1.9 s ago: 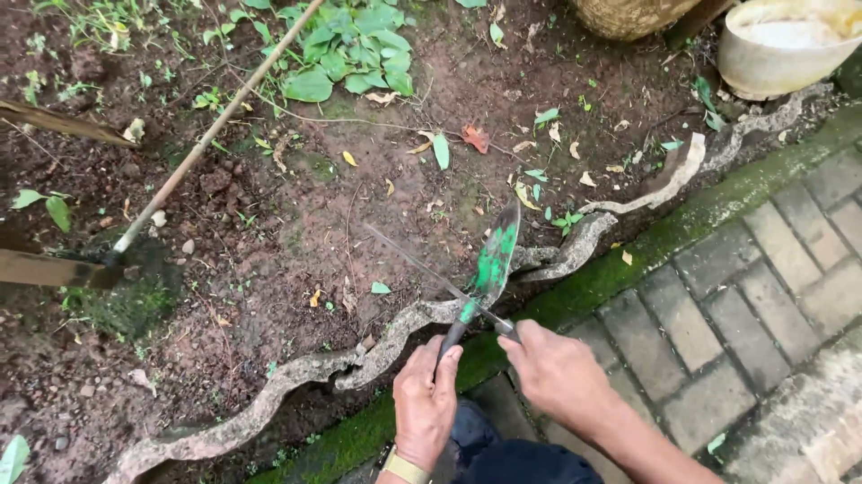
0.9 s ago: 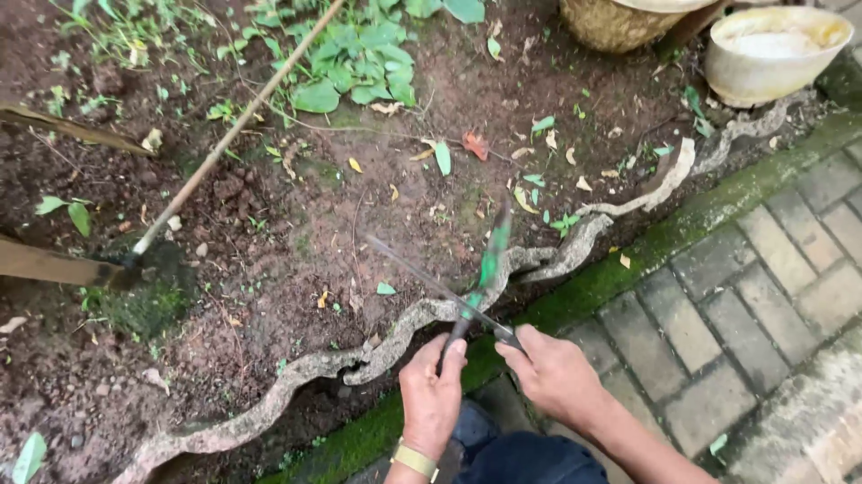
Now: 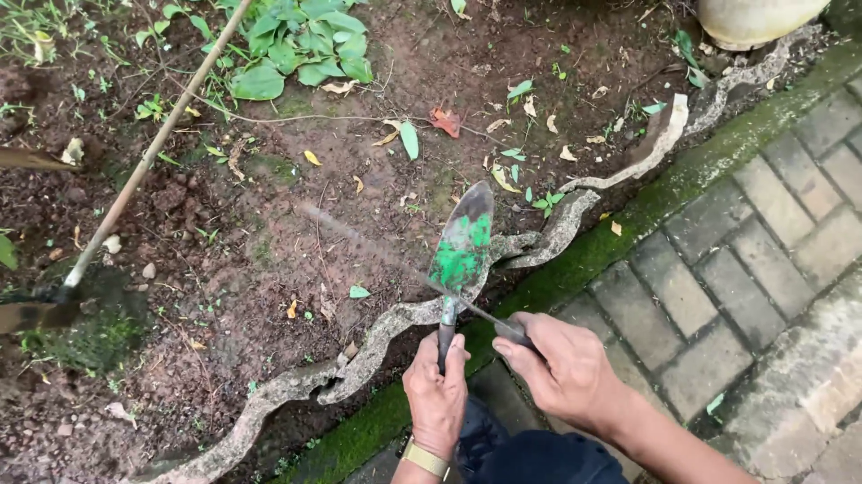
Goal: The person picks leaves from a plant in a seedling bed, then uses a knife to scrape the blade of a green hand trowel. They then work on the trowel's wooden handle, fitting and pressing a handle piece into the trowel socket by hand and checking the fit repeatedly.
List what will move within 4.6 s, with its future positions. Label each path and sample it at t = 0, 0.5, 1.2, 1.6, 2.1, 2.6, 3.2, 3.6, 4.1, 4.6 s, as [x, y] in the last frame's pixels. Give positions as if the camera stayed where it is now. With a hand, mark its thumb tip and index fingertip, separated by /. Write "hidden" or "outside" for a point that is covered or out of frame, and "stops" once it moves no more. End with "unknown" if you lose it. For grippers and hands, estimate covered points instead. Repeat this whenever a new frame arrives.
green metal trowel blade: [462, 247] [426, 258] [425, 233] [395, 255] [354, 280] [328, 268] [380, 271] [364, 272] [415, 308] [431, 302]
dark wooden trowel handle: [444, 350] [434, 355] [447, 348] [491, 360] [475, 358] [440, 346] [531, 194] [523, 198] stops
long knife with black handle: [431, 282] [426, 297] [456, 207] [437, 213] [393, 267] [362, 365] [510, 160] [451, 197] [458, 159] [490, 168]
left hand: [459, 343]/[451, 338] [440, 345]/[430, 338] [441, 342]/[462, 335] [444, 342]/[439, 343] [388, 312]/[397, 327] [353, 306]/[363, 319] [396, 305]/[400, 307] [408, 296]/[400, 286] [370, 331]/[330, 275] [376, 326]/[376, 313]
right hand: [502, 349]/[514, 325] [489, 350]/[493, 332] [468, 322]/[466, 315] [462, 338]/[461, 319] [460, 368]/[466, 356] [454, 375]/[455, 355] [525, 218]/[554, 220] [459, 317]/[454, 299] [487, 293]/[472, 276] [500, 293]/[495, 280]

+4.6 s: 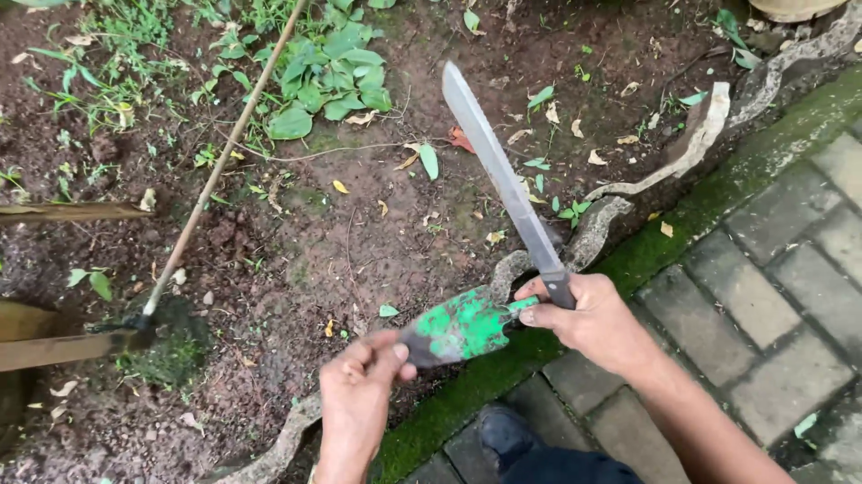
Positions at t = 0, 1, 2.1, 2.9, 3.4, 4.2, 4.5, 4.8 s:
green metal trowel blade: [457, 328] [473, 317] [500, 313] [491, 309] [486, 322] [420, 337] [431, 354] [433, 354]
long knife with black handle: [512, 191] [466, 315] [483, 319] [475, 297] [508, 340] [442, 317] [410, 334] [413, 330]
left hand: [403, 353]/[405, 338] [461, 379]/[467, 376] [475, 373]/[481, 368] [462, 365]/[469, 367] [446, 369]/[453, 372] [408, 401]/[399, 393] [415, 410]/[404, 416] [416, 413]/[406, 412]
right hand: [527, 319]/[522, 305] [524, 371]/[527, 352] [531, 359]/[552, 358] [535, 370]/[540, 358] [531, 368]/[543, 354] [501, 376]/[507, 366] [494, 391]/[501, 372] [491, 390]/[510, 384]

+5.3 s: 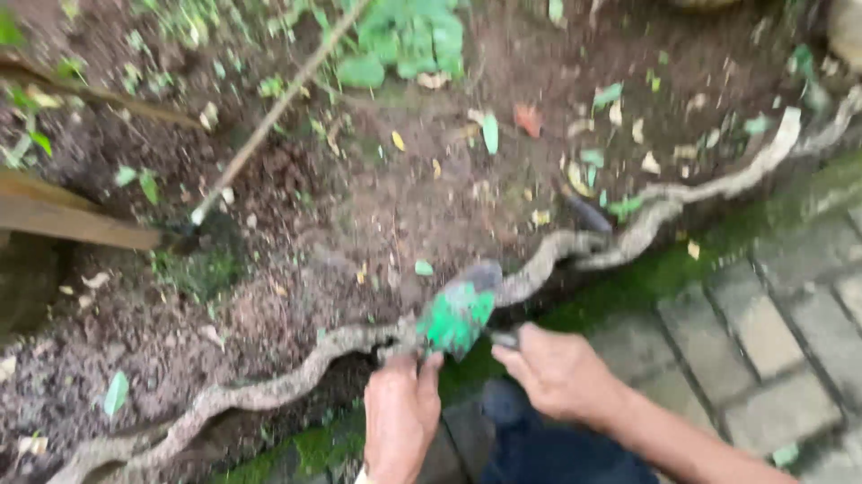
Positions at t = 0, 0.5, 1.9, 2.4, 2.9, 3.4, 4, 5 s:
green metal trowel blade: [458, 312] [458, 295] [474, 319] [462, 310] [486, 332] [484, 329] [482, 344] [470, 355]
long knife with black handle: [488, 335] [474, 243] [502, 258] [513, 253] [505, 260] [524, 293] [518, 250] [483, 281]
left hand: [432, 348]/[420, 362] [440, 356]/[438, 363] [458, 338]/[454, 327] [454, 340]/[453, 333] [475, 357]/[470, 356] [475, 358]/[472, 359] [469, 357]/[471, 365] [461, 372]/[461, 389]
right hand: [501, 356]/[517, 350] [503, 332]/[516, 330] [548, 324]/[563, 326] [555, 326]/[567, 328] [564, 331]/[582, 335] [557, 331]/[580, 334] [563, 330]/[575, 328] [549, 334]/[560, 328]

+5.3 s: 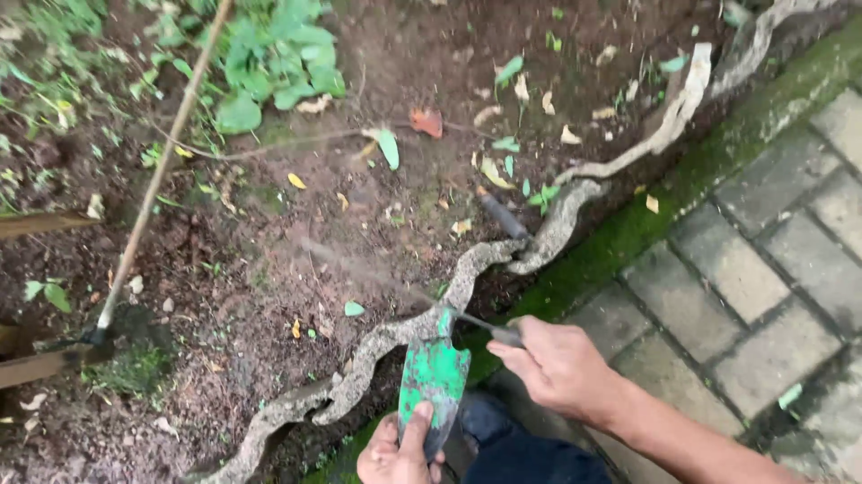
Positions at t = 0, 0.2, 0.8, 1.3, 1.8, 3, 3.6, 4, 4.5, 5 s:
green metal trowel blade: [432, 386] [428, 383] [411, 360] [359, 362] [360, 313] [336, 365] [340, 369] [337, 374] [355, 380] [379, 370]
dark wooden trowel handle: [501, 214] [501, 214] [501, 214] hidden hidden [423, 407] [446, 396] [447, 401] [494, 376] [499, 344]
long knife with black handle: [431, 298] [461, 323] [462, 297] [411, 270] [400, 262] stops
left hand: [423, 405]/[426, 417] [421, 405]/[421, 412] [398, 400]/[401, 401] [338, 391]/[342, 378] [324, 339]/[324, 325] [298, 368]/[307, 358] [307, 375]/[315, 364] [304, 384]/[313, 379] [327, 380]/[331, 379] [354, 390]/[360, 384]
right hand: [498, 350]/[513, 339] [486, 353]/[511, 349] [477, 325]/[506, 325] [476, 264]/[476, 251] [520, 205]/[541, 202] [494, 436]/[433, 409] [502, 420]/[452, 385] [491, 429]/[462, 393] [502, 384]/[492, 369] [509, 345]/[493, 349]

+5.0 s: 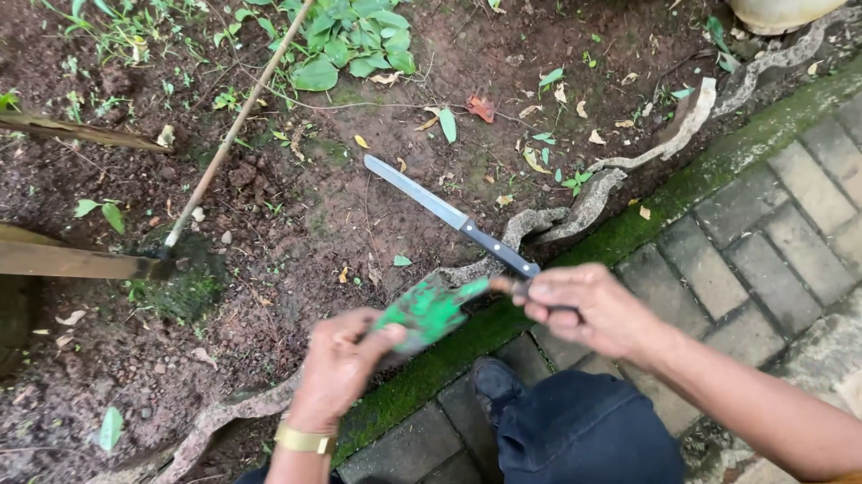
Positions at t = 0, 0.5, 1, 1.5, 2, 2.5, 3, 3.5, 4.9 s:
green metal trowel blade: [422, 315] [409, 298] [347, 247] [307, 225] [310, 226] [246, 238] [198, 262] [204, 266] [223, 259]
dark wooden trowel handle: [532, 294] [488, 237] [451, 227] [414, 259] [382, 280] [414, 249] [410, 238] stops
long knife with black handle: [455, 218] [455, 218] [455, 218] [455, 218] [455, 218] [455, 218] [414, 248] [413, 279] [421, 296]
left hand: [400, 329]/[402, 327] [383, 309]/[386, 309] [291, 273]/[324, 266] [320, 240]/[324, 228] [317, 242]/[323, 232] [283, 240]/[272, 209] [216, 250]/[215, 232] [224, 252]/[223, 243] [269, 254]/[277, 255]
right hand: [541, 296]/[525, 302] [482, 269]/[481, 258] [438, 261]/[445, 251] [409, 272]/[406, 258] [389, 303]/[387, 269] [429, 226]/[423, 219] [449, 265]/[440, 237] [462, 296]/[455, 271] [458, 306]/[481, 328]

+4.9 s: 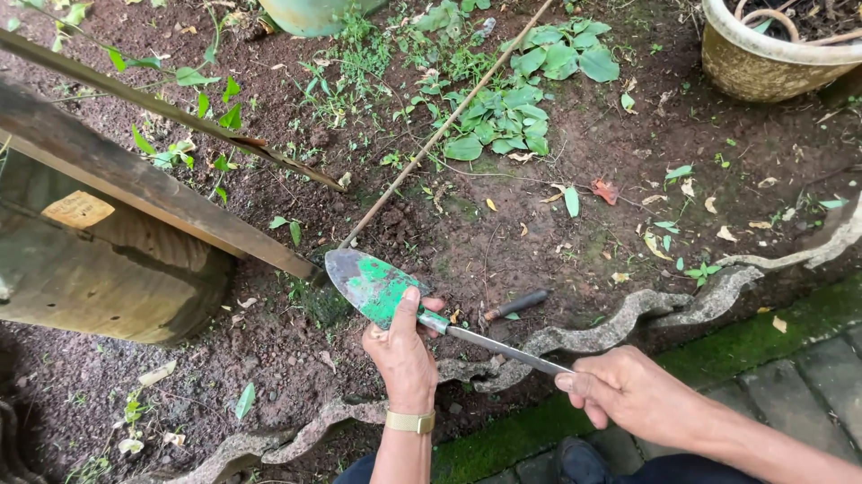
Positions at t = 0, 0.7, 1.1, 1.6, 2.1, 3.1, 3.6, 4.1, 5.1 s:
green metal trowel blade: [376, 288] [333, 294] [393, 287] [379, 281] [371, 277] [381, 285] [388, 277] [383, 271] [535, 287]
dark wooden trowel handle: [517, 304] [517, 304] [514, 319] [456, 321] [472, 326] [473, 331] [481, 332] [493, 350] [525, 378]
long knife with black handle: [529, 359] [578, 296] [634, 271] stops
left hand: [409, 292]/[414, 293] [367, 288]/[364, 287] [405, 283]/[410, 278] [402, 278]/[403, 276] [407, 276]/[412, 279] [417, 284]/[424, 289] [421, 283]/[432, 289] [417, 283]/[426, 286] [536, 318]/[535, 304]
right hand: [562, 379]/[580, 407] [597, 316]/[619, 325] [527, 309]/[519, 300] [474, 341]/[463, 304] [483, 346]/[483, 313] [487, 349]/[485, 314] [480, 343]/[493, 332] [481, 340]/[482, 354] [554, 329]/[528, 265]

